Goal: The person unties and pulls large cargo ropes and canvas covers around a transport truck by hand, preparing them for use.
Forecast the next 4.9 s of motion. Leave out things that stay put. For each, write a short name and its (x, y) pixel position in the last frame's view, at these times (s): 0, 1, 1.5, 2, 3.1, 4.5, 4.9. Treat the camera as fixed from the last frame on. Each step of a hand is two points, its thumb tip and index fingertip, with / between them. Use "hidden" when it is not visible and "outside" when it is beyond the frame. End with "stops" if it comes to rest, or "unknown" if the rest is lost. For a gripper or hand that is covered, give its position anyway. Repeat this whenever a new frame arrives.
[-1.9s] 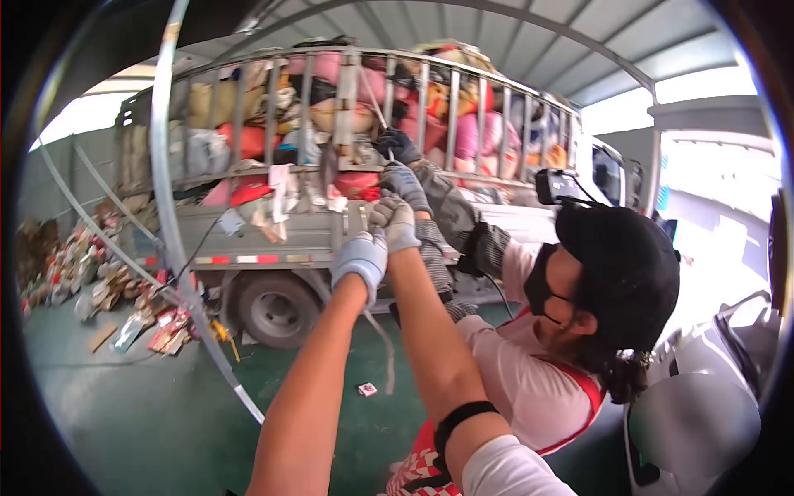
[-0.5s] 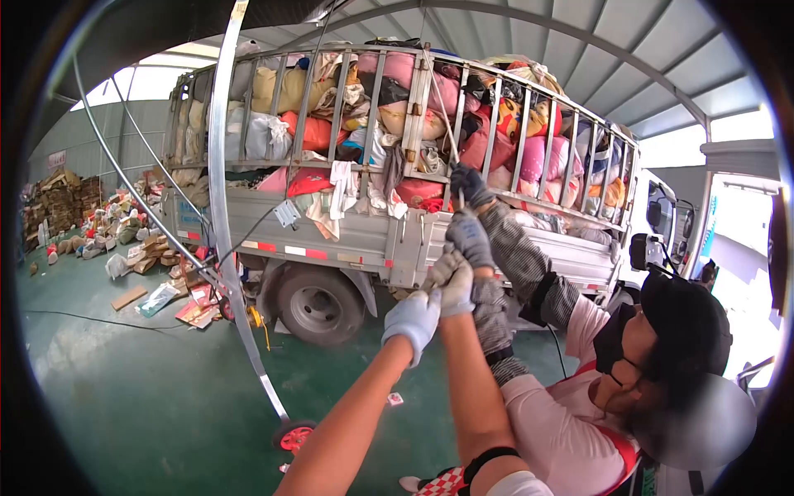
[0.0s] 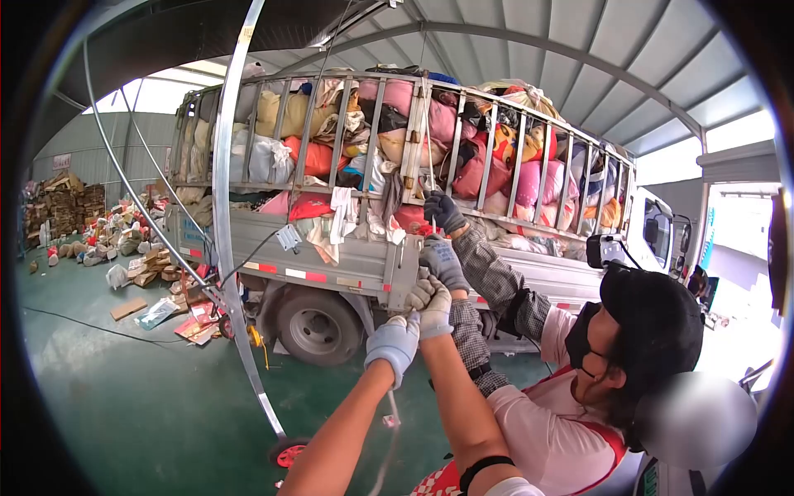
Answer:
white cargo rope: (428, 275) (432, 271) (450, 267) (450, 276) (224, 183) (229, 224) (247, 242)
left hand: (415, 314)/(402, 326) (420, 318)/(409, 331) (446, 298)/(432, 308) (446, 306)/(428, 316) (214, 198)/(219, 206) (211, 227)/(218, 241) (231, 244)/(237, 258)
right hand: (431, 273)/(431, 280) (436, 278)/(433, 278) (457, 257)/(455, 257) (456, 267)/(455, 267) (244, 160)/(235, 161) (253, 194)/(246, 193) (270, 215)/(263, 215)

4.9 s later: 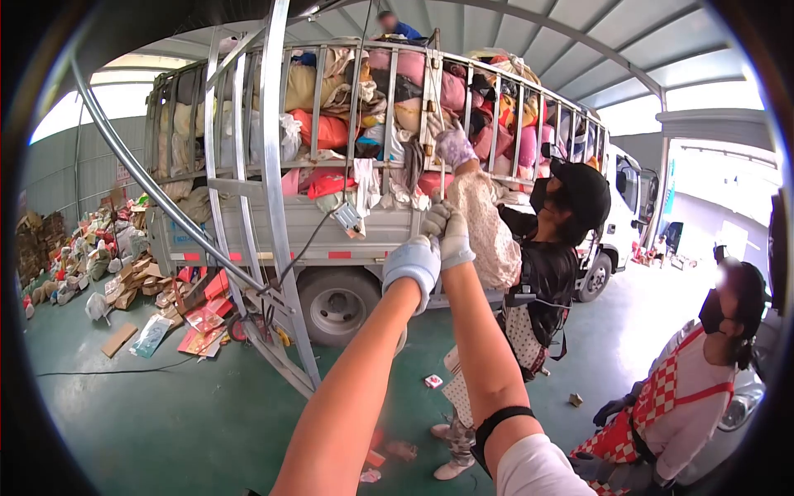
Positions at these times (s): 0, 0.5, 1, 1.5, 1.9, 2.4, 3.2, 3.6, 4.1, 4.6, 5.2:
white cargo rope: (433, 229) (418, 212) (408, 215) (415, 214) (421, 216) (423, 220) (417, 228) (432, 231) (436, 226) (433, 223) (454, 278)
left hand: (436, 234)/(422, 248) (427, 216)/(407, 227) unknown
right hand: (443, 198)/(442, 198) (429, 177)/(430, 179) (421, 187)/(425, 196) (427, 189)/(430, 193) (431, 187)/(437, 202) (437, 191)/(440, 207) (430, 204)/(426, 205) (440, 203)/(440, 206) (444, 200)/(445, 208) (440, 201)/(439, 204) (454, 281)/(447, 282)

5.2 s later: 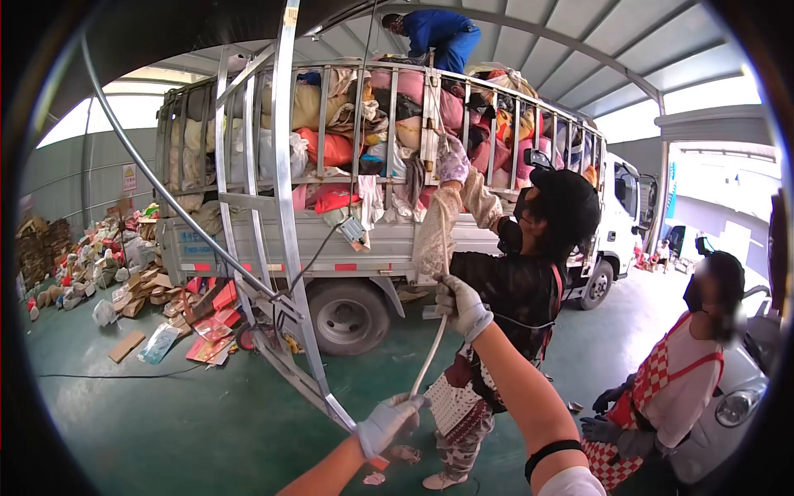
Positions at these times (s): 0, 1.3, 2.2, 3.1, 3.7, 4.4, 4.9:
white cargo rope: (445, 273) (481, 291) (441, 309) (481, 310) (493, 301) (523, 306) (524, 301)
left hand: (419, 402)/(429, 408) (453, 434)/(457, 438) (424, 448)/(437, 450) (458, 457)/(472, 467) (470, 366)/(462, 351) (517, 392)/(510, 397) (516, 389)/(504, 397)
right hand: (446, 277)/(441, 278) (479, 323)/(473, 322) (439, 334)/(436, 337) (474, 329)/(469, 330) (491, 324)/(487, 325) (518, 315)/(517, 317) (520, 306)/(519, 308)

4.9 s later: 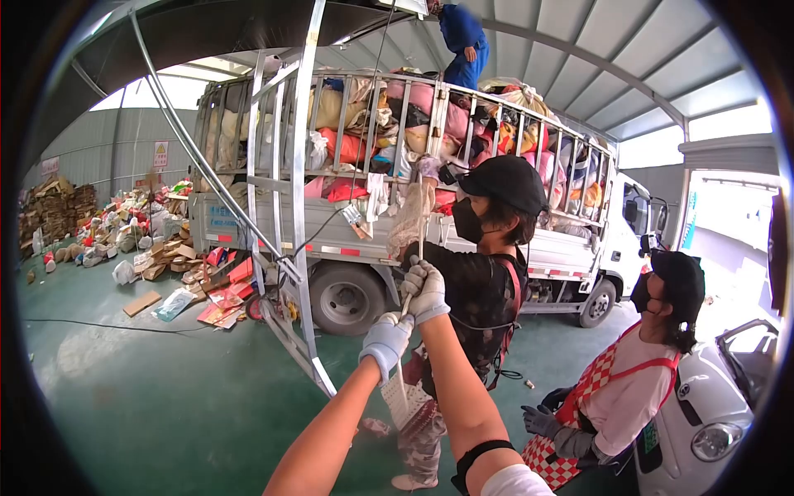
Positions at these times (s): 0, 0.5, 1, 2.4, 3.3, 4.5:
white cargo rope: (421, 254) (404, 261) (401, 262) (420, 265) (422, 283) (416, 280)
left hand: (408, 318)/(403, 327) (391, 326)/(388, 330) (387, 328)/(386, 332) (401, 333)/(398, 337) (407, 344)/(403, 343) (401, 342)/(397, 341)
right hand: (422, 260)/(417, 259) (406, 268)/(399, 268) (401, 270)/(401, 273) (419, 280)/(414, 280) (421, 295)/(416, 294) (416, 289)/(410, 289)

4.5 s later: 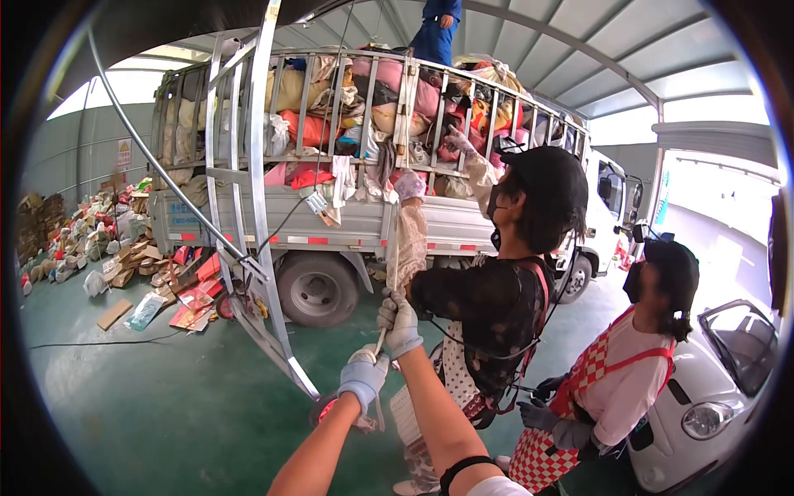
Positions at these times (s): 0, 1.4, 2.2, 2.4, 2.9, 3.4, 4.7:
white cargo rope: (395, 283) (392, 272) (387, 262) (385, 262) (385, 266) (384, 268) (388, 275)
left hand: (384, 355)/(379, 353) (382, 355)/(377, 354) (374, 347)/(372, 349) stops
right hand: (395, 292)/(389, 293) (391, 291)/(386, 292) (386, 279)/(383, 282) (385, 278)/(377, 276) (384, 277)/(377, 276) (382, 282)/(375, 281) (389, 286)/(382, 285)

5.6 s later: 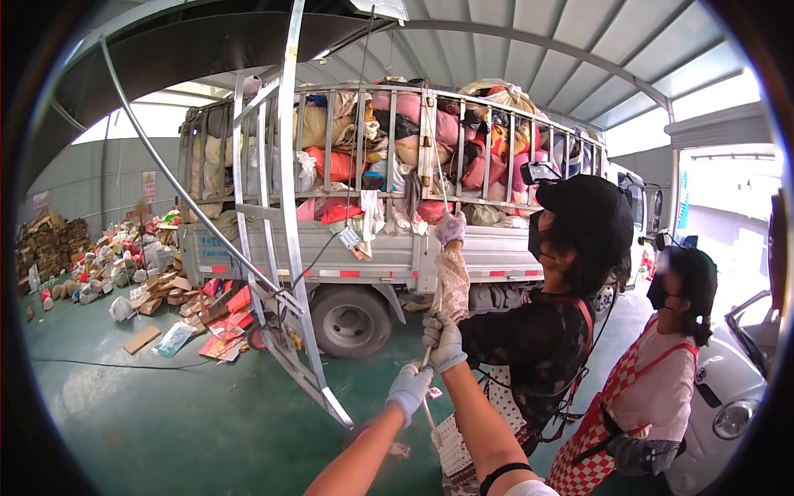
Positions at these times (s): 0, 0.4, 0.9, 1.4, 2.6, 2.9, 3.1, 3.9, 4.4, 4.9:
white cargo rope: (439, 304) (439, 304) (427, 306) (424, 306) (420, 305) (419, 305) (419, 305) (420, 302) (411, 276) (425, 285)
left hand: (430, 369)/(427, 370) (428, 370)/(426, 369) (417, 371)/(413, 371) (415, 372)/(411, 372) (412, 373)/(410, 374) (411, 372)/(411, 375) (412, 373)/(410, 373) (410, 359)/(404, 362) (402, 367)/(400, 371) (389, 360)/(385, 345)

